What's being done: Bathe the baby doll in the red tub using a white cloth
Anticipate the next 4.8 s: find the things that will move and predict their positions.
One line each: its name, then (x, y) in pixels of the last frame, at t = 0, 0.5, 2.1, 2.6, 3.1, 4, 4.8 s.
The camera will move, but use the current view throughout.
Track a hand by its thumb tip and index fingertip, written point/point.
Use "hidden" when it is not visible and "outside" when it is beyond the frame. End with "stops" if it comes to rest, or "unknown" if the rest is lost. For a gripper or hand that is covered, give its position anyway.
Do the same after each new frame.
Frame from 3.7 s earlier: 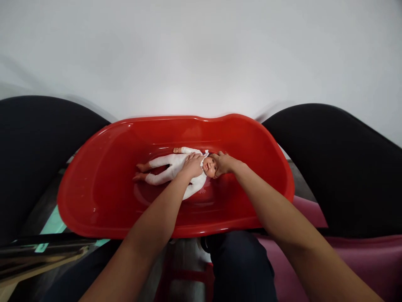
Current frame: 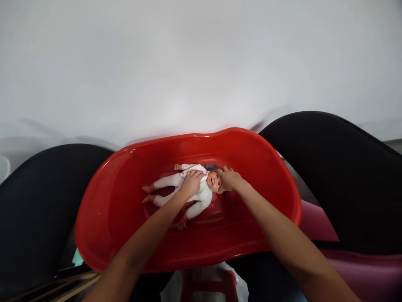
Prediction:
white cloth with yellow print: (195, 172) (187, 177) (192, 191) (202, 191) (195, 186) hidden (197, 191)
left hand: (199, 180)/(207, 175) (185, 183)/(193, 178) (191, 197)/(197, 193) (201, 202)/(206, 195) (195, 193)/(197, 190) unknown

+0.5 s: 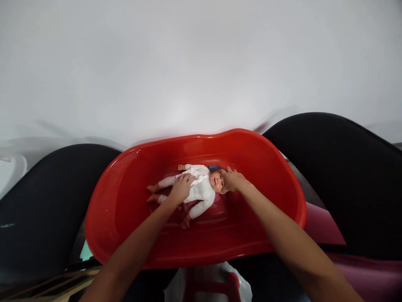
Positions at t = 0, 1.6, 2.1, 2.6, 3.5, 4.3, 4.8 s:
white cloth with yellow print: (190, 178) (194, 191) (205, 192) (198, 187) hidden (200, 192) (202, 197)
left hand: (188, 184)/(196, 178) (194, 198)/(200, 194) (203, 202)/(209, 195) (198, 194)/(200, 191) unknown

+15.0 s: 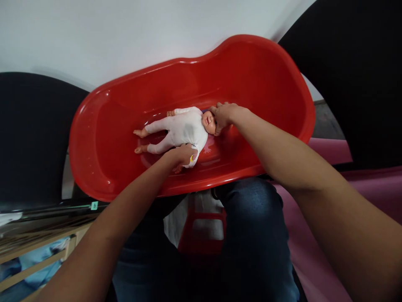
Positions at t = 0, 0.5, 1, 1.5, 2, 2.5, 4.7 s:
white cloth with yellow print: hidden hidden (201, 147) (201, 149) (200, 128) (199, 107) (197, 113)
right hand: (205, 124)/(212, 114) (206, 125)/(209, 113) (205, 128)/(207, 112) (205, 115)/(214, 115) (215, 135)/(212, 112) stops

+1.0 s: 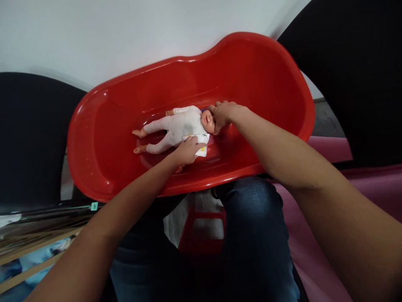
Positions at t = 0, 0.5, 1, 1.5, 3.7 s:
white cloth with yellow print: (200, 147) (200, 148) (199, 128) (197, 106) (196, 113)
right hand: (204, 128)/(206, 112) (204, 114)/(213, 114) (214, 135)/(210, 111) stops

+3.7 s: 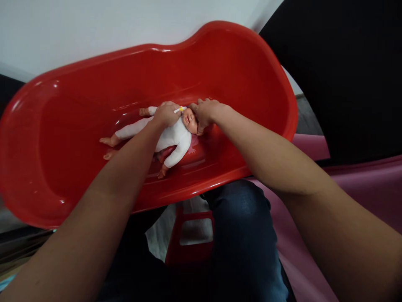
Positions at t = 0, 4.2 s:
baby doll with white body: (168, 133) (167, 125)
white cloth with yellow print: (179, 110) (201, 149)
left hand: (181, 110)/(180, 110) (170, 146)/(169, 122)
right hand: (201, 134)/(193, 110) (213, 98)/(197, 111)

